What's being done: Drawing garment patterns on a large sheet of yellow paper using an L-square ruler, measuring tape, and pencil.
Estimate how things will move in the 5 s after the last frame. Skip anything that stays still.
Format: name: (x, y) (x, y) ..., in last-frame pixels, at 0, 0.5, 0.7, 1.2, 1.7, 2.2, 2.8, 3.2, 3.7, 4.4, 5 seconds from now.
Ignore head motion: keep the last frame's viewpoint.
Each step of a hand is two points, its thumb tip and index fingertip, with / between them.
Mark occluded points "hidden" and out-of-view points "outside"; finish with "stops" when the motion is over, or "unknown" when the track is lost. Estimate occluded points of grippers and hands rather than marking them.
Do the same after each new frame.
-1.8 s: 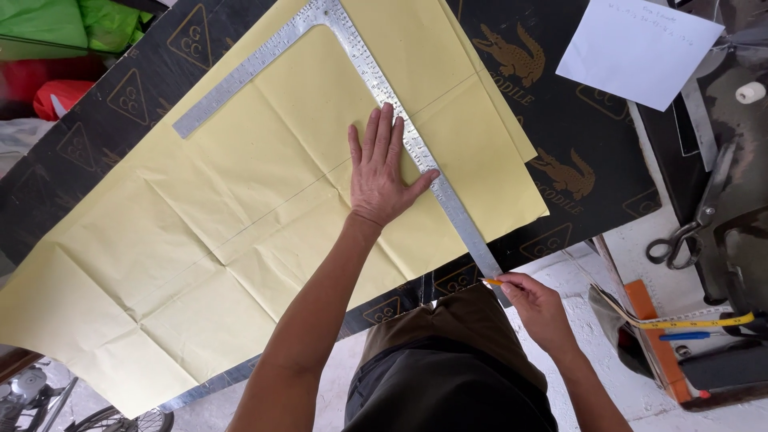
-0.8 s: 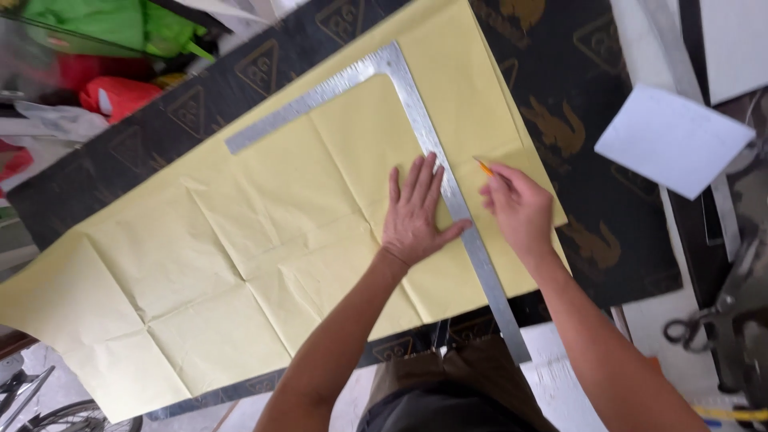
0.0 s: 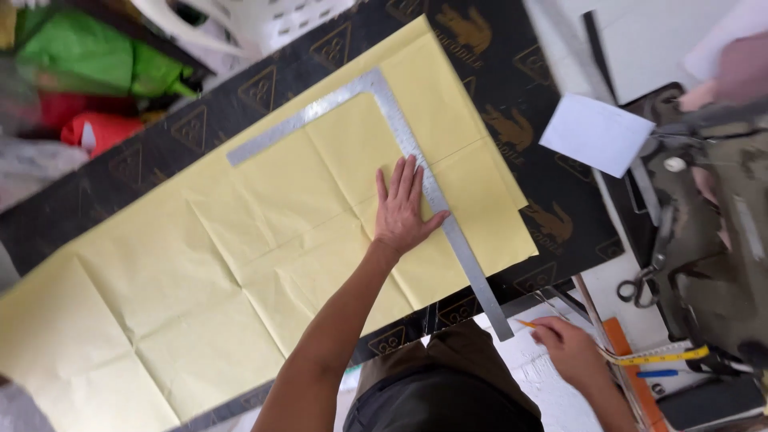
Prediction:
metal L-square ruler: (415, 156) (430, 181) (459, 139) (465, 110) (503, 98) stops
orange pencil: (529, 325) (481, 342) (544, 348) (692, 360) (542, 237) (548, 252) (543, 241) (380, 192) (369, 203) stops
white paper note: (596, 134) (596, 134) (596, 134) (596, 134) (596, 134) (592, 130) (415, 165) (303, 192) stops
left hand: (449, 212)/(420, 165) (466, 201)/(428, 183) (481, 159)/(476, 135) (471, 105)/(467, 111) (355, 175)/(342, 153) (572, 143)/(567, 89) (397, 182)/(382, 142) (287, 212)/(257, 189) (286, 224)/(258, 200) stops
right hand: (540, 329)/(532, 327) (491, 349)/(484, 343) (568, 361)/(567, 342) (688, 353)/(708, 357) (537, 239)/(535, 242) (559, 242)/(540, 253) (531, 237)/(527, 231) (366, 196)/(365, 192) (359, 198)/(355, 199) stops

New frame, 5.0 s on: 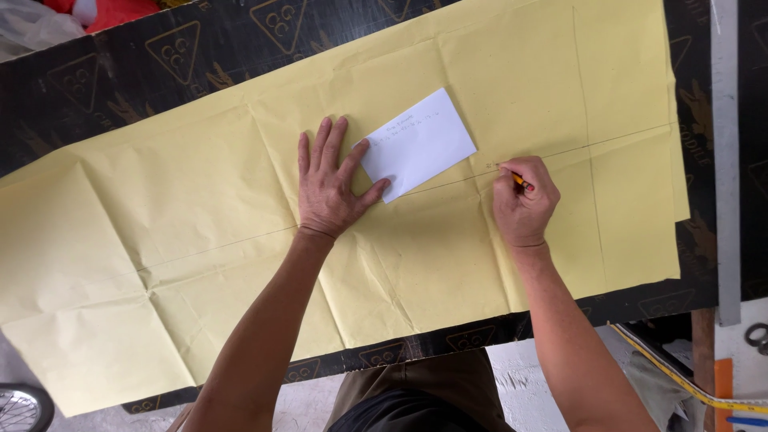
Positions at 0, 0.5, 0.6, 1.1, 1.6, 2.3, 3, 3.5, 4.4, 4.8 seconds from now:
orange pencil: (518, 179) (525, 177) (523, 177) (527, 177) (532, 176) (539, 174) (542, 172) (547, 171) (555, 169) (560, 169)
right hand: (507, 165)/(502, 169) (513, 165)/(507, 169) (510, 165)/(505, 169) (516, 164)/(510, 169) (519, 163)/(514, 169) (528, 162)/(522, 165) (529, 160)/(523, 165) (536, 160)/(528, 164) (541, 155)/(536, 161) (547, 157)/(542, 159)

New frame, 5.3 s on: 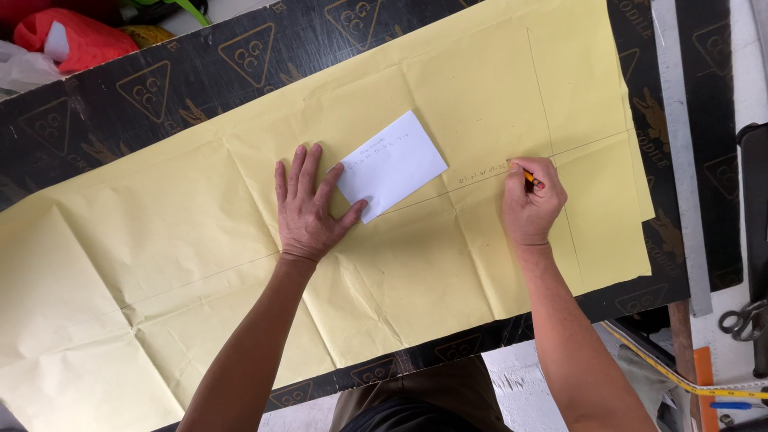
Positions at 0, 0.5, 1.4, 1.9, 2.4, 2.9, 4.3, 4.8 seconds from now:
orange pencil: (528, 175) (530, 175) (543, 172) (542, 171) (555, 170) (387, 182) outside outside
white paper note: (391, 164) (391, 164) (391, 164) (391, 164) (391, 164) (386, 159) outside outside
right hand: (518, 164)/(511, 165) (518, 165)/(512, 169) (532, 160)/(525, 161) (533, 161)/(528, 162) (542, 159)/(536, 160) (374, 178)/(367, 177) outside outside

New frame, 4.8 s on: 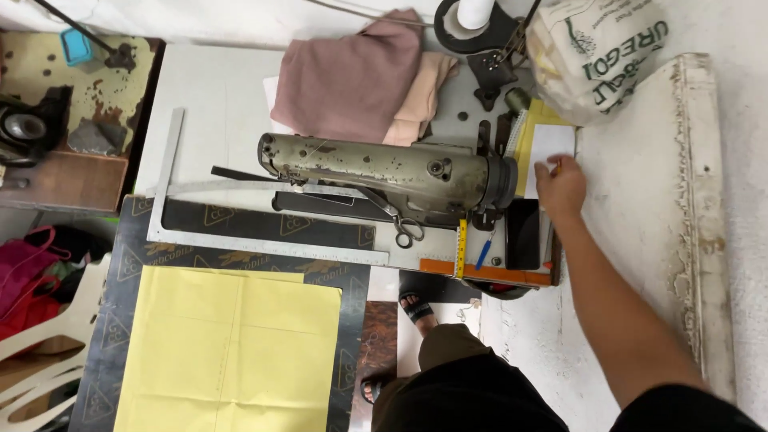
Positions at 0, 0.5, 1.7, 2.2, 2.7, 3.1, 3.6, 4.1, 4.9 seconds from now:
orange pencil: (556, 169) (563, 151) hidden hidden hidden hidden hidden outside (241, 403)
yellow measuring tape: (461, 252) (461, 252) (459, 257) (400, 307) (367, 391) (379, 408) outside outside outside
right hand: (538, 167)/(548, 164) (560, 152)/(562, 143) (436, 255)/(430, 246) (322, 382)/(320, 391) (465, 376)/(468, 359) (462, 367)/(454, 353) outside outside (236, 426)/(251, 415)

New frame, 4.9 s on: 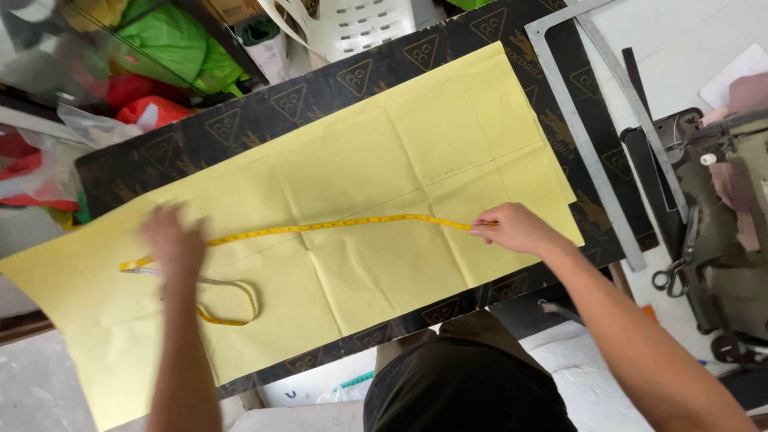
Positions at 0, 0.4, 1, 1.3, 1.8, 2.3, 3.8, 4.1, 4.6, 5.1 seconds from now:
orange pencil: (490, 223) (497, 160) (536, 117) (528, 118) (545, 110) (524, 140) (519, 138) (519, 139) (519, 139) (490, 132)
yellow measuring tape: (270, 232) (293, 218) (312, 192) (311, 191) (314, 191) (326, 179) (322, 179) (309, 184) (307, 189) (294, 199)
left hand: (203, 219)/(183, 203) (452, 188)/(449, 184) (468, 143)/(460, 148) (464, 143)/(454, 150) (464, 141)/(454, 149) (463, 142)/(453, 150) (443, 143)/(432, 152) (402, 156)/(393, 166) (394, 163)/(387, 170) (397, 160)/(389, 169)
right hand: (471, 230)/(473, 235) (482, 170)/(487, 175) (513, 123)/(516, 125) (508, 123)/(511, 120) (529, 109)/(527, 104) (514, 134)/(511, 115) (510, 138)/(508, 115) (510, 138)/(507, 115) (511, 137)/(508, 115) (526, 116)/(521, 111)

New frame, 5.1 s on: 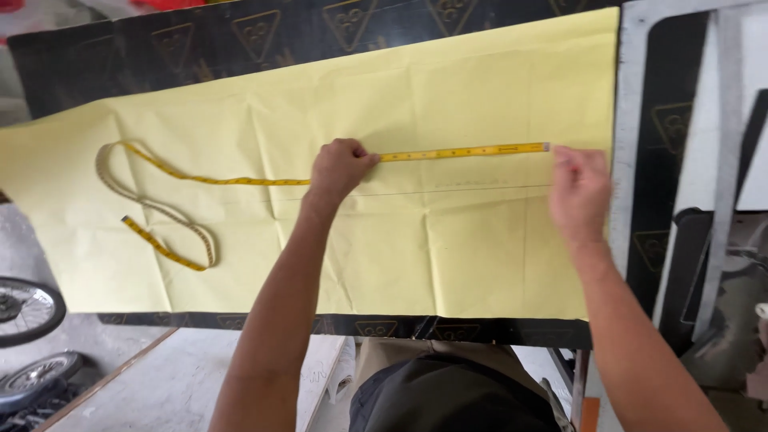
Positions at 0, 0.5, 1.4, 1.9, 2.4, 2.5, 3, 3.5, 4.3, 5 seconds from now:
orange pencil: (501, 168) (461, 151) (416, 163) (421, 180) (403, 190) (399, 192) (381, 203) (386, 203) (388, 196) (279, 186)
yellow measuring tape: (234, 181) (226, 179) (228, 179) (231, 179) (232, 182) (237, 182) (222, 170) (194, 177) (196, 178) (214, 171)
left hand: (378, 158)/(368, 163) (381, 159)/(371, 163) (381, 160)/(370, 166) (382, 158)/(370, 165) (381, 155)/(372, 163) (380, 156)/(372, 160) (191, 172)/(194, 181) (147, 182)/(138, 193) (151, 182)/(142, 192) (169, 176)/(167, 180)
right hand: (562, 159)/(557, 149) (466, 141)/(456, 148) (404, 156)/(399, 157) (409, 177)/(405, 187) (381, 174)/(379, 162) (380, 177)/(379, 164) (371, 179)/(370, 167) (379, 182)/(376, 170) (381, 181)/(377, 168) (274, 173)/(266, 162)

